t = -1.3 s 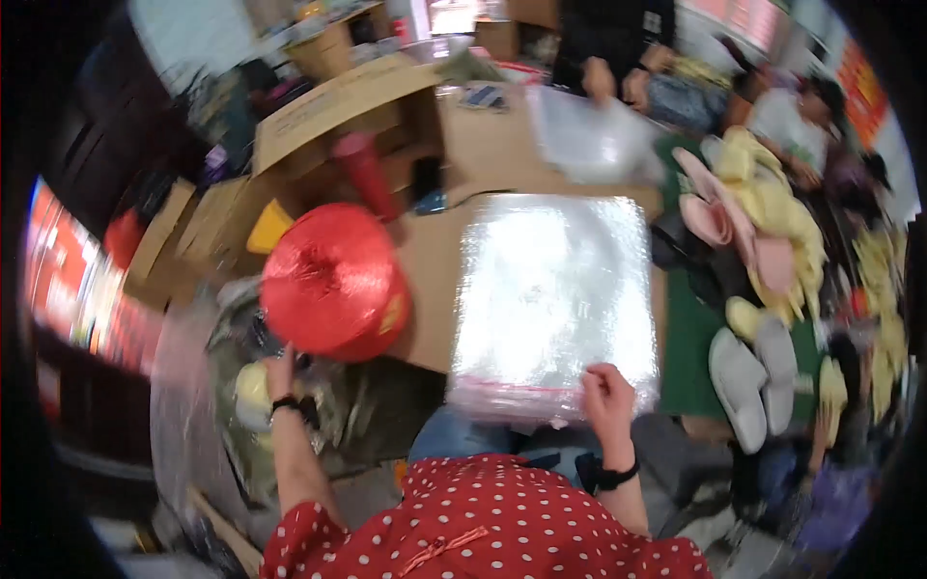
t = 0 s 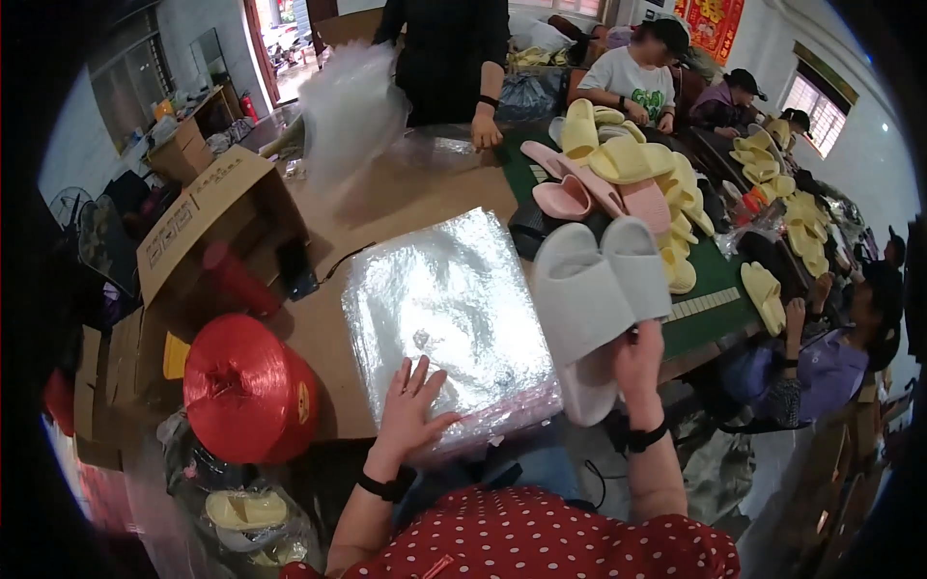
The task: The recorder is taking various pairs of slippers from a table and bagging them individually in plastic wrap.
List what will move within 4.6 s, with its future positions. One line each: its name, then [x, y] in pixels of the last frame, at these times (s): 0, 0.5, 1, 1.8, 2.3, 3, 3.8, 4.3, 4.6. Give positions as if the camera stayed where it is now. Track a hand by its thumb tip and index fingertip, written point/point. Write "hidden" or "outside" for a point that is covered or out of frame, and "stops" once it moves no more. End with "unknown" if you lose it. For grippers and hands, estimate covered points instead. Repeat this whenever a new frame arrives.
pair of light gray slippers: [601, 307] [478, 337] [477, 337] [481, 337] [474, 339] [515, 344] [516, 423] [503, 378] [451, 321]
clear plastic bag: [449, 330] [449, 330] [449, 330] [449, 330] [449, 330] [449, 330] [456, 312] [450, 331] [447, 330]
left hand: [455, 416]/[440, 377] [403, 432]/[393, 374] outside/[223, 562] outside/[267, 470] [398, 471]/[379, 447] [447, 421]/[426, 375] [438, 355]/[441, 335] [480, 390]/[492, 358] [484, 424]/[506, 393]
right hand: [621, 326]/[628, 301] [479, 341]/[491, 332] [482, 338]/[494, 331] [486, 338]/[497, 330] [473, 340]/[486, 335] [511, 352]/[519, 353] [540, 437]/[539, 425] [501, 391]/[509, 381] [459, 331]/[467, 326]

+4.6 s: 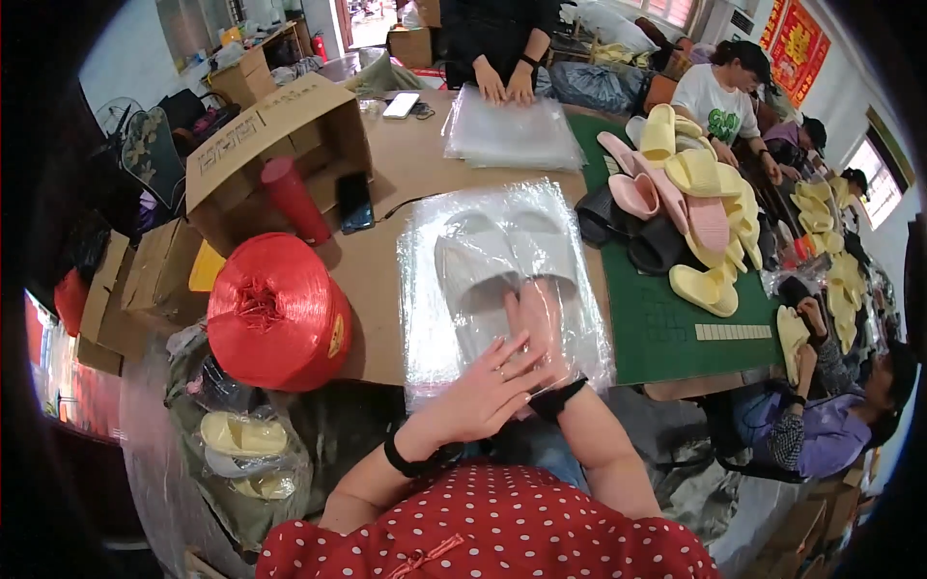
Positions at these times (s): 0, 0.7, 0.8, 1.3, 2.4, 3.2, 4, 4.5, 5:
pair of light gray slippers: [507, 285] [508, 291] [508, 291] [511, 290] [507, 284] [234, 428] [230, 406] stops
clear plastic bag: [501, 294] [499, 297] [506, 299] [503, 297] [508, 289] [240, 429] [233, 415] stops
left hand: [520, 395]/[550, 368] [471, 330]/[422, 307] [482, 345]/[434, 316] [492, 332]/[460, 314] [472, 354]/[458, 321] [261, 440]/[243, 445] [229, 418]/[200, 423] [477, 368]/[478, 334] [488, 369]/[483, 335]
right hand: [511, 298]/[518, 295] [564, 340]/[575, 317] [549, 345]/[570, 312] [543, 351]/[572, 319] [527, 356]/[540, 348] [522, 336]/[522, 331] [510, 362]/[513, 345] [648, 300]/[658, 289] [664, 228]/[669, 216]

